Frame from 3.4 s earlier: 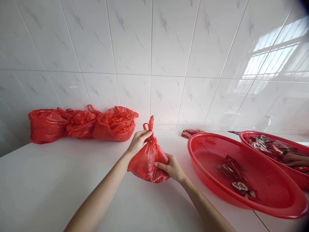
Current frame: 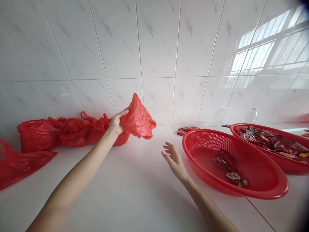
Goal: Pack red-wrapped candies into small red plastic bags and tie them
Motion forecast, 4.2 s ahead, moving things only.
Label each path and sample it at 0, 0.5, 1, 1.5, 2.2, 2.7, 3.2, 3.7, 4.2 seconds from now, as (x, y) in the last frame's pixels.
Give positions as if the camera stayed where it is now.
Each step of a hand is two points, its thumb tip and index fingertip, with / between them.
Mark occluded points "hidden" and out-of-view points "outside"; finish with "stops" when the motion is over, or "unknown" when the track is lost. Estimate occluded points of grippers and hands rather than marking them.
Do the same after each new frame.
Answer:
thin red plastic bag: (138, 120) (150, 147) (146, 156) (146, 153) (153, 171) (158, 174) (158, 151) (158, 157) (152, 154)
left hand: (129, 111)/(134, 108) (135, 144)/(138, 131) (137, 145)/(137, 138) (137, 147)/(137, 143) (138, 154)/(136, 164) (137, 159)/(142, 163) (137, 160)/(151, 144) (139, 161)/(144, 144) (135, 162)/(147, 155)
right hand: (164, 152)/(165, 144) (169, 150)/(167, 148) (152, 166)/(164, 143) (168, 159)/(164, 148) (168, 150)/(167, 154) (168, 149)/(167, 150) (155, 164)/(147, 156) (158, 170)/(154, 174) (161, 159)/(158, 158)

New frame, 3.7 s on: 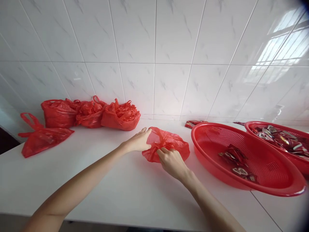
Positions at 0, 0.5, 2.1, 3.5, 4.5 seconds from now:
thin red plastic bag: (167, 144) (161, 141) (155, 146) (156, 152) (159, 153)
left hand: (148, 145)/(153, 131) (145, 145)/(156, 141) (139, 156)/(145, 150) (142, 158)/(145, 150) (146, 157)/(147, 151)
right hand: (166, 155)/(161, 159) (169, 146)/(165, 145) (174, 152)/(167, 151) (174, 161)/(169, 151) (175, 161)/(176, 151)

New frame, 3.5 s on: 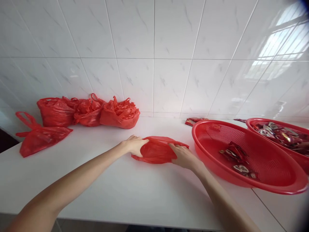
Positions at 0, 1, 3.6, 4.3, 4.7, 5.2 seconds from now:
thin red plastic bag: (157, 150) (161, 151) (168, 156) stops
handful of red-wrapped candies: (235, 153) (235, 153) (219, 150) (217, 134) (172, 144) (169, 148)
left hand: (143, 155)/(146, 148) (147, 155)/(149, 149) outside (199, 191)/(201, 190) (161, 148)/(164, 143) (167, 160)/(166, 143)
right hand: (176, 159)/(171, 149) (177, 158)/(177, 149) (221, 155)/(213, 147) (209, 127)/(210, 122) (167, 140)/(172, 138) (175, 136)/(173, 137)

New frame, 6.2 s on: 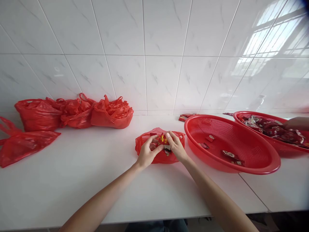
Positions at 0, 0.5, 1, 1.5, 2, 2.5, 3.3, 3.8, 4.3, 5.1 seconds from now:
handful of red-wrapped candies: (165, 148) (159, 152) stops
red candy packet with yellow print: (162, 139) (159, 138) (159, 137) (155, 138) (150, 138) (153, 139) (141, 131) (157, 140) (158, 136) (159, 137)
left hand: (163, 146)/(160, 137) (154, 137)/(156, 136) (150, 134)/(151, 134) (153, 141)/(145, 128) (148, 140)/(152, 137) (154, 139)/(158, 144) (141, 135)/(141, 130) (156, 145)/(152, 131) (159, 146)/(158, 139) (151, 144)/(151, 134)
right hand: (165, 135)/(164, 139) (162, 142)/(161, 138) (163, 140)/(160, 138) (164, 147)/(159, 137) (165, 139)/(166, 138) (158, 151)/(153, 144) (162, 140)/(163, 133) (163, 138)/(162, 135) (165, 138)/(163, 136) (166, 141)/(168, 131)

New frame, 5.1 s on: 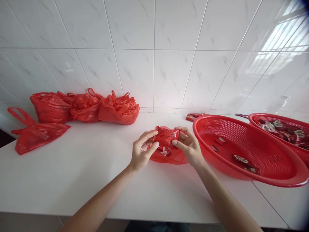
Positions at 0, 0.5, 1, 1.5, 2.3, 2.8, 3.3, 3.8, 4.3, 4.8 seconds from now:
thin red plastic bag: (168, 155) (168, 155) (168, 155) (168, 155) (168, 155) (168, 155) (168, 155) (165, 146) (158, 143) (158, 146)
handful of red-wrapped candies: (165, 152) (165, 152) (165, 152) (165, 152) (165, 152) (165, 152) (165, 152) (165, 152) (152, 139) (151, 141)
red candy packet with yellow print: (167, 137) (166, 136) (165, 137) (168, 136) (166, 137) (166, 136) (169, 137) (167, 144) (161, 144) (157, 147)
left hand: (158, 143)/(158, 133) (157, 142)/(157, 133) (155, 139)/(155, 134) (160, 145)/(158, 131) (158, 145)/(157, 134) (156, 141)/(156, 136) (148, 139)/(150, 135) (144, 147)/(147, 136) (133, 135)/(136, 121) (131, 131)/(131, 118)
right hand: (174, 141)/(176, 130) (175, 141)/(176, 129) (173, 145)/(173, 132) (176, 141)/(175, 131) (176, 143)/(172, 131) (176, 140)/(174, 125) (177, 137)/(177, 128) (177, 140)/(176, 130) (176, 139)/(177, 126) (178, 143)/(173, 137)

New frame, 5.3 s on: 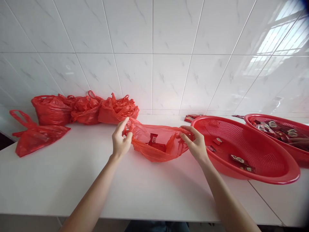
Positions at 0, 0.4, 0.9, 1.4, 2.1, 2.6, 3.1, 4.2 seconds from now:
thin red plastic bag: (156, 143) (159, 140) hidden hidden (168, 133) (166, 136) (164, 133) (165, 128)
left hand: (130, 131)/(128, 118) (126, 115)/(132, 108) (162, 99)/(163, 90) (175, 94)/(175, 93) (133, 97)/(136, 96) (148, 129)/(137, 107) (147, 114)/(147, 118) (142, 104)/(139, 112)
right hand: (181, 133)/(180, 128) (191, 118)/(191, 113) (174, 90)/(168, 88) (172, 104)/(175, 85) (193, 110)/(188, 110) (185, 111)/(182, 113) (191, 109)/(188, 114) (182, 106)/(183, 113)

